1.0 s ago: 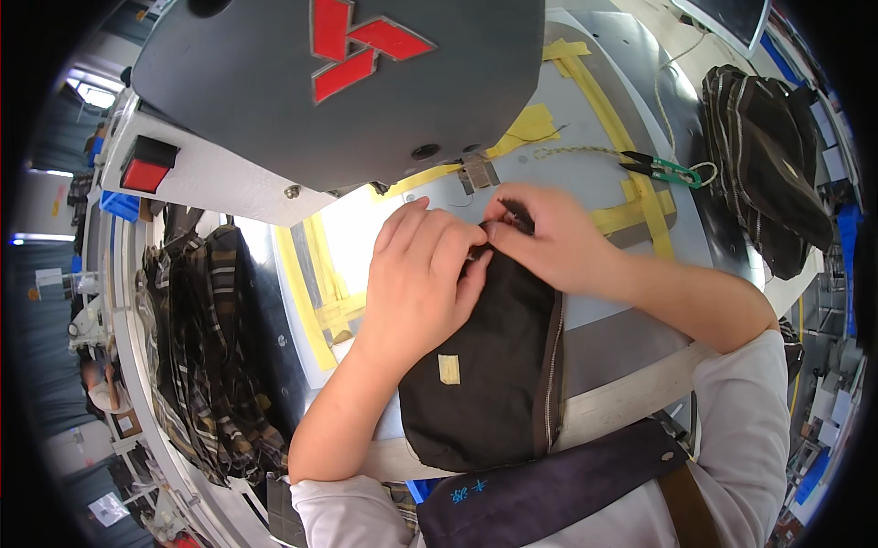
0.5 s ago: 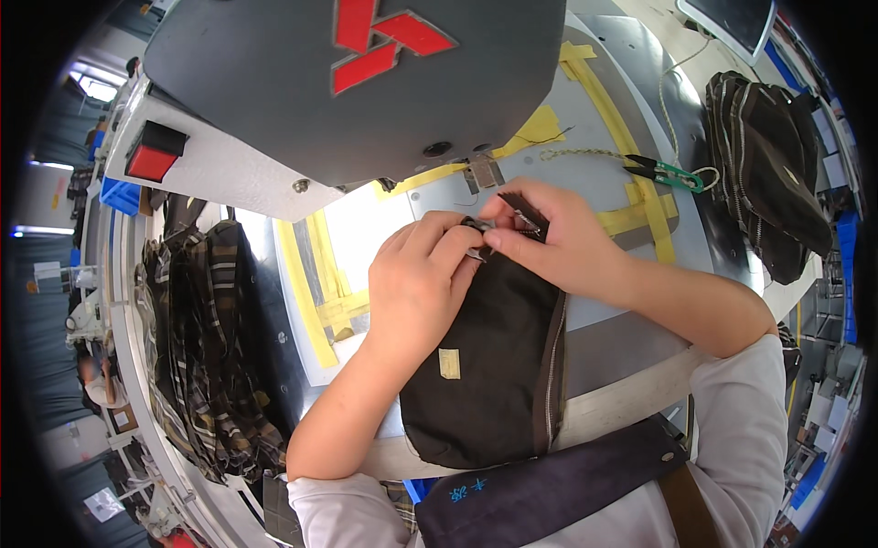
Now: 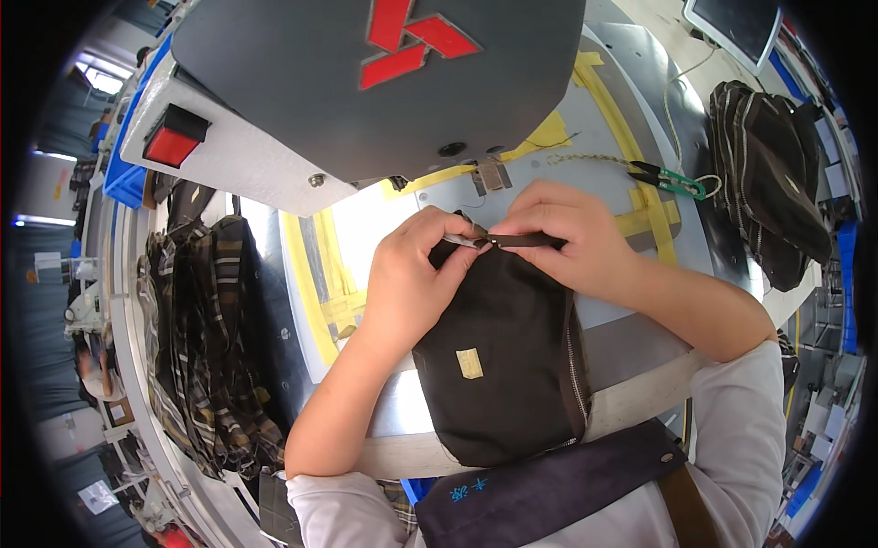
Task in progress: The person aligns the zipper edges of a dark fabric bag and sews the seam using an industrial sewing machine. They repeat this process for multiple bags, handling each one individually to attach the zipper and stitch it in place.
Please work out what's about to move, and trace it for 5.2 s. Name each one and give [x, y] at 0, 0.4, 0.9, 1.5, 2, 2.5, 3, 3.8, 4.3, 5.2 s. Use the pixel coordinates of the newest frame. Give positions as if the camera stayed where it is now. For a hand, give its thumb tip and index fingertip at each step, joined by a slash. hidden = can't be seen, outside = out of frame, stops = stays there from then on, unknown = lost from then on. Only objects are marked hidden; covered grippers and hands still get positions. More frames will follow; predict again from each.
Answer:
right hand: [510, 252]/[503, 233] [503, 241]/[513, 225] [511, 247]/[510, 231] [505, 245]/[507, 232] [506, 246]/[512, 239] [510, 236]/[515, 229] [512, 240]/[500, 232] [498, 239]/[499, 237] [502, 229]/[505, 227] [503, 236]/[507, 235]

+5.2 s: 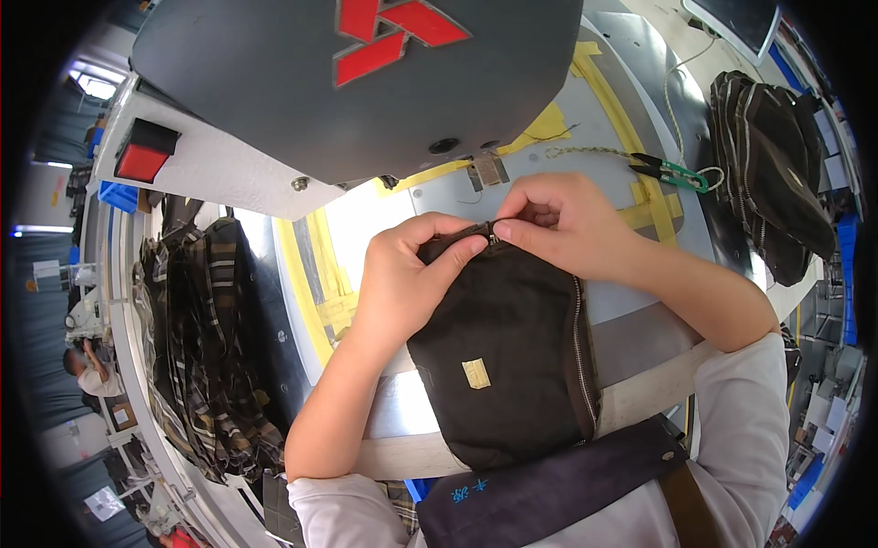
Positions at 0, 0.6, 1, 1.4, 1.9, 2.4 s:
dark fabric zipper bag: [503, 352] [503, 344] [501, 353] [500, 344] [505, 343] [513, 326]
left hand: [476, 244]/[469, 234] [462, 228]/[454, 222] [476, 242]/[470, 233] [464, 230]/[457, 224] [465, 224]/[460, 220] [470, 201]/[459, 198]
right hand: [501, 232]/[505, 231] [492, 236]/[500, 228] [488, 233]/[491, 225] [496, 238]/[505, 226] [498, 229]/[506, 218] [508, 193]/[517, 184]

